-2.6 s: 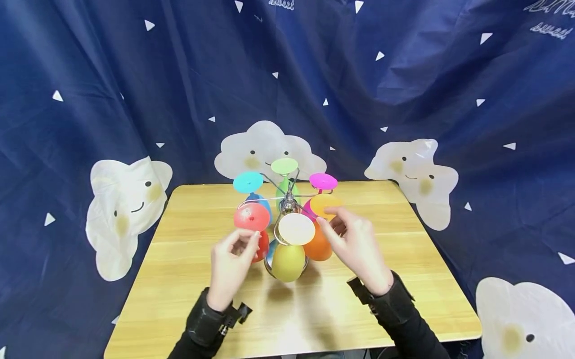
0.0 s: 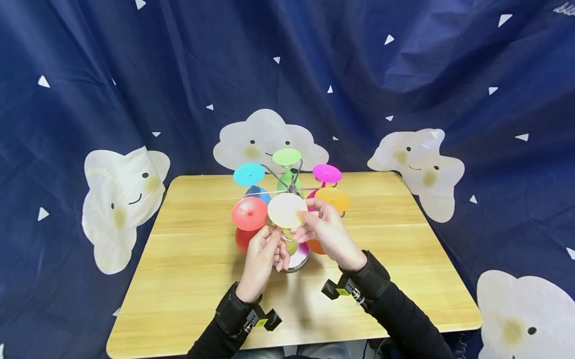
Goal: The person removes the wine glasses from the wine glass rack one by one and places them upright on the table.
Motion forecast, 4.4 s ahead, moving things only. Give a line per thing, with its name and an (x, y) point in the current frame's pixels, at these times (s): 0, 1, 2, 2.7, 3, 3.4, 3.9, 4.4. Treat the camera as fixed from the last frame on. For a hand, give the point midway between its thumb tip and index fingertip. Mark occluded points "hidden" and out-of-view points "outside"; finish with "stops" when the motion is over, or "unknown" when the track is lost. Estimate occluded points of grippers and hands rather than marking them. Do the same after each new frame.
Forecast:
yellow plastic wine glass: (287, 225) (309, 237) (327, 277) (337, 283) (345, 293) (346, 297) (357, 274) (370, 251)
left hand: (283, 237) (283, 236) (317, 294) (328, 277) (339, 288) (345, 298) (352, 278) (361, 258)
right hand: (296, 211) (327, 221) (347, 284) (348, 324) (359, 297) (347, 290) (360, 272) (372, 251)

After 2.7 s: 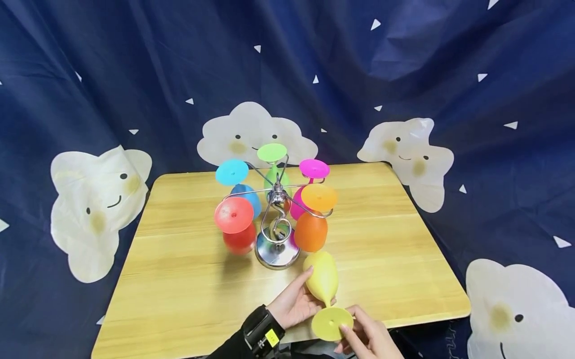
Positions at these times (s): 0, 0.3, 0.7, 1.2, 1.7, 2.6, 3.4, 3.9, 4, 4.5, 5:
yellow plastic wine glass: (324, 287) (333, 296) (330, 302) (340, 280) (356, 253) (357, 243) (337, 249) stops
orange plastic wine glass: (313, 224) (313, 224) (313, 224) (313, 224) (313, 224) (313, 224) (313, 224) (313, 224) (313, 224) (292, 233) (291, 227)
left hand: (318, 276) (330, 286) (336, 297) (343, 276) (352, 255) (351, 249) (338, 275) (292, 241) (290, 238) (283, 236) (283, 238)
right hand: (338, 326) (350, 296) (338, 288) (351, 269) (362, 247) (360, 239) (378, 234) (368, 217) (356, 213) (331, 204) (332, 209)

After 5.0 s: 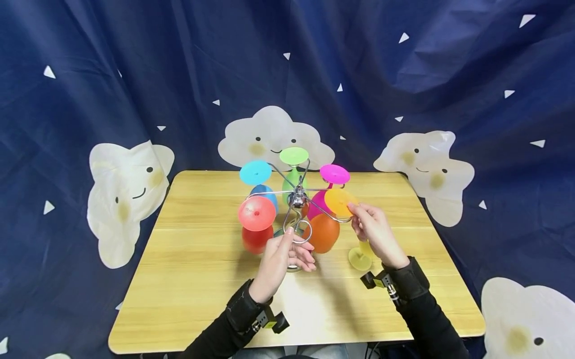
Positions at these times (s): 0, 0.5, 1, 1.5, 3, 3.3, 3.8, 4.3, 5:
orange plastic wine glass: (329, 225) (338, 233) (330, 233) (320, 221) (343, 220) (353, 232) (357, 252) (348, 277) (346, 286)
left hand: (303, 239) (303, 240) (304, 240) (305, 241) (307, 241) (306, 242) (322, 265) (328, 278) (336, 265)
right hand: (352, 214) (358, 219) (350, 222) (342, 217) (372, 213) (376, 221) (381, 255) (365, 303) (362, 332)

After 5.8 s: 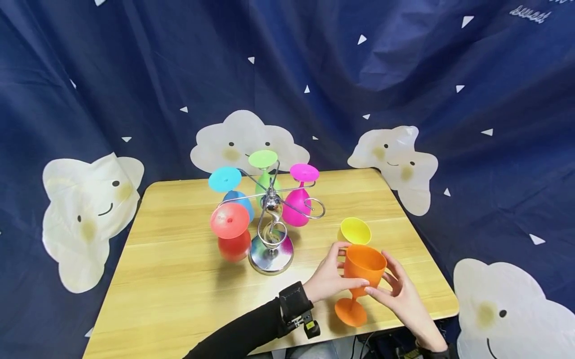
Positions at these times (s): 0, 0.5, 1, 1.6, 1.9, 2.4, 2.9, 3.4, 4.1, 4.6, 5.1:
orange plastic wine glass: (361, 279) (376, 273) (391, 257) (385, 250) stops
left hand: (361, 264) (378, 264) (389, 258) (375, 264) (369, 265) (347, 263) (308, 258) (258, 248) (239, 233) (239, 234) (237, 224)
right hand: (376, 270) (385, 271) (400, 256) (394, 250) (394, 248) (405, 247) (371, 240) (280, 245) (276, 248) stops

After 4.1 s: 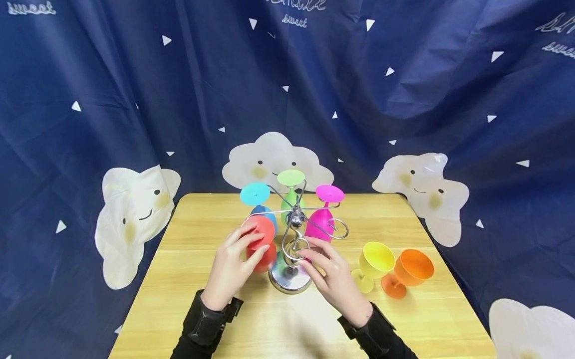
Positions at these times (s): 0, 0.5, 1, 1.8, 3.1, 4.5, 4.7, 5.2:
red plastic wine glass: (261, 249) (261, 251) (266, 249) (255, 254) (278, 233) (282, 252) (274, 271) (240, 312)
left hand: (264, 243) (265, 244) (264, 235) (253, 234) (270, 212) (267, 233) (250, 252) (197, 281)
right hand: (298, 261) (298, 260) (298, 260) (299, 260) (298, 260) (299, 260) (304, 256) (271, 302)

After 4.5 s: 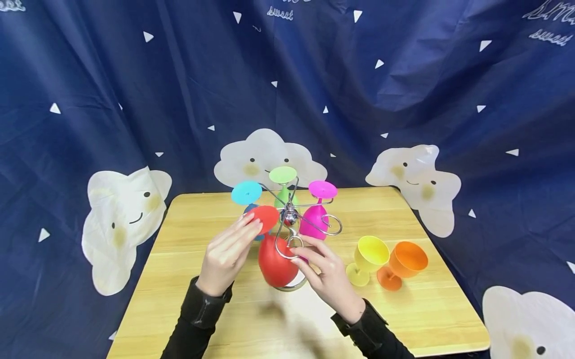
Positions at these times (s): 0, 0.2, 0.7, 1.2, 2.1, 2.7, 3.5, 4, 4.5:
red plastic wine glass: (274, 251) (265, 272) (232, 314) (213, 318) (204, 259) (205, 255) (205, 256) (211, 252) (213, 254)
left hand: (258, 232) (240, 253) (188, 284) (181, 284) (201, 257) (202, 253) (201, 252) (200, 251) (189, 241)
right hand: (292, 259) (297, 254) (265, 302) (218, 329) (204, 261) (206, 255) (207, 255) (220, 254) (231, 274)

